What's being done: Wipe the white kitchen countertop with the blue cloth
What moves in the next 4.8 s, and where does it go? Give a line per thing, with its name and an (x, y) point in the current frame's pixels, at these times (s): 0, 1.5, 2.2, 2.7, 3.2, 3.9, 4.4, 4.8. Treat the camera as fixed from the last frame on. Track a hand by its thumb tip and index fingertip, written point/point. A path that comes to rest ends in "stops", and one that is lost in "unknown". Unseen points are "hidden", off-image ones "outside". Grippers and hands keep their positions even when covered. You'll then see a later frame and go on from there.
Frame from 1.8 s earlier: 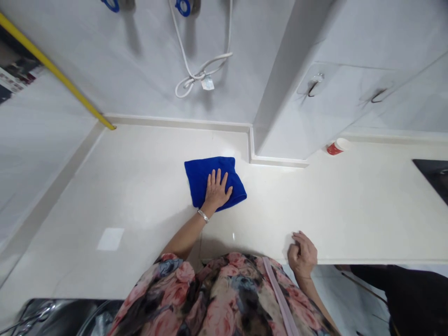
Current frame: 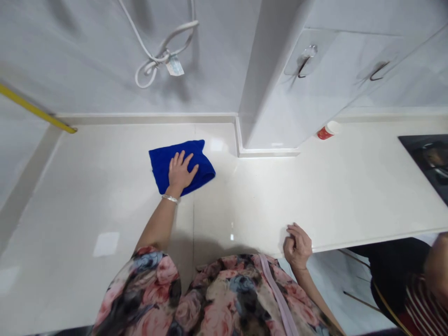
blue cloth: (181, 168) (155, 243) (213, 222) (228, 209) (253, 198) (258, 200) (255, 202) (255, 202)
left hand: (197, 165)/(191, 155) (175, 234)/(162, 221) (230, 224)/(223, 205) (248, 210)/(238, 193) (268, 200)/(259, 185) (255, 198)/(255, 188) (189, 193)/(176, 184) (187, 194)/(174, 186)
right hand: (293, 238)/(287, 233) (292, 236)/(287, 233) (290, 236)/(286, 232) (289, 237)/(285, 229) (293, 232)/(287, 230) (289, 229)/(284, 229) (288, 227)/(282, 229) (278, 213)/(270, 207)

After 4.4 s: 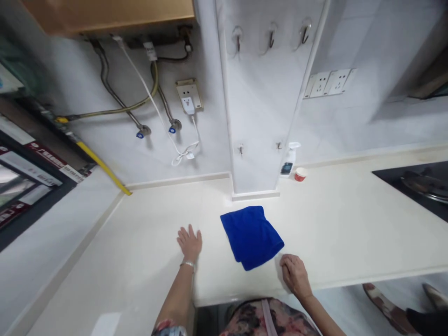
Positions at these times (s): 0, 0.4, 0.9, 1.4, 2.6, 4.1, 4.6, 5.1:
blue cloth: (251, 237) (251, 237) (248, 236) (303, 252) (307, 209) (280, 253) (350, 247) (380, 242)
left hand: (197, 232)/(189, 226) (196, 234)/(188, 228) (195, 232)/(186, 225) (198, 230)/(188, 222) (197, 234)/(194, 231) (201, 228)/(192, 221) (209, 218)/(202, 217) (236, 211)/(229, 204)
right hand: (286, 264)/(281, 267) (272, 248)/(264, 241) (239, 236)/(234, 222) (293, 246)/(287, 232) (292, 202)/(291, 192) (273, 256)/(266, 238) (340, 240)/(339, 226) (365, 229)/(378, 222)

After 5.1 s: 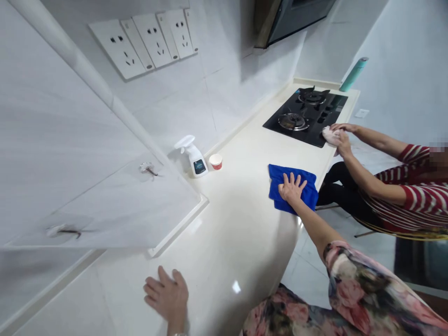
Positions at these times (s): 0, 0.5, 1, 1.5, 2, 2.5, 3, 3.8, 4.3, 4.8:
blue cloth: (293, 189) (266, 186) (243, 236) (274, 231) (267, 199) (252, 177) (244, 167) (253, 189) (253, 253) (254, 254)
left hand: (175, 271)/(160, 268) (174, 274)/(160, 272) (174, 273)/(160, 270) (174, 273)/(160, 270) (174, 274)/(160, 271) (175, 276)/(161, 273) (173, 277)/(160, 275) (176, 275)/(162, 271) (185, 271)/(167, 267) (230, 292)/(214, 276)
right hand: (282, 185)/(285, 173) (251, 184)/(254, 173) (229, 246)/(221, 228) (266, 233)/(257, 219) (254, 198)/(254, 185) (240, 177)/(242, 165) (232, 170)/(230, 159) (244, 193)/(242, 180) (245, 259)/(233, 241) (243, 259)/(234, 243)

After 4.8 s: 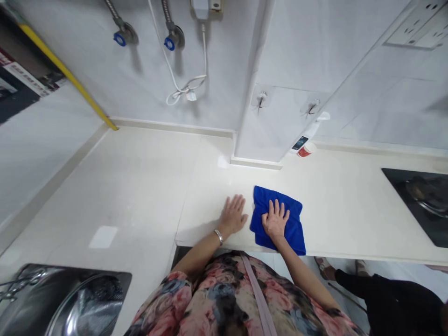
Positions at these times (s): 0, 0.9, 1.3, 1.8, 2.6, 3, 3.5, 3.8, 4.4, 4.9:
blue cloth: (277, 219) (280, 220) (279, 220) (280, 218) (260, 215) (222, 204) (192, 212) (201, 185) (218, 155) (215, 159)
left hand: (247, 215)/(245, 200) (181, 231)/(173, 219) (182, 231)/(174, 220) (157, 211)/(152, 203) (144, 204)/(135, 197) (145, 205)/(137, 197) (142, 205)/(135, 198) stops
right hand: (267, 213)/(270, 201) (267, 215)/(270, 203) (267, 216)/(269, 204) (272, 214)/(272, 203) (253, 209)/(259, 198) (214, 204)/(218, 192) (188, 214)/(178, 201) (196, 184)/(192, 173) (214, 151)/(216, 143) (209, 158)/(213, 149)

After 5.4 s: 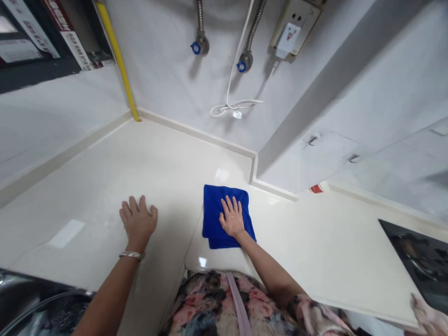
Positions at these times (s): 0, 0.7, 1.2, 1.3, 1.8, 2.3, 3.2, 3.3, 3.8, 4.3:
blue cloth: (227, 216) (287, 259) (287, 255) (283, 246) (242, 216) (233, 198) (225, 204) (225, 204) (216, 207) (205, 212)
left hand: (153, 206)/(142, 197) (155, 207)/(144, 196) (156, 207)/(146, 196) (156, 208)/(146, 196) (155, 209)/(145, 197) (154, 208)/(143, 198) (186, 203)/(182, 192) (210, 203)/(209, 192) (218, 213)/(220, 201) (223, 214)/(221, 200)
right hand: (221, 213)/(221, 199) (283, 255)/(278, 239) (282, 248)/(283, 232) (279, 239)/(282, 226) (237, 214)/(238, 200) (228, 194)/(230, 183) (259, 253)/(252, 245) (267, 260)/(261, 250) (270, 263)/(265, 252) (271, 263)/(266, 252)

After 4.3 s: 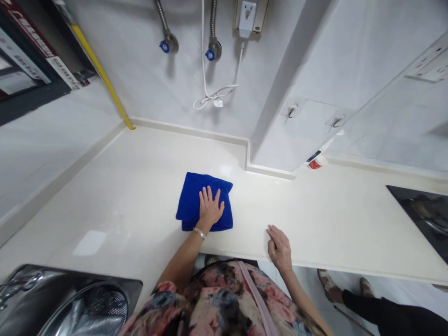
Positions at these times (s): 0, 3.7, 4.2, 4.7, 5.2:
blue cloth: (204, 202) (156, 146) (191, 160) (218, 184) (213, 211)
left hand: (222, 201)/(218, 189) (173, 141)/(165, 136) (206, 160)/(205, 152) (233, 189)/(233, 177) (230, 216)/(230, 201)

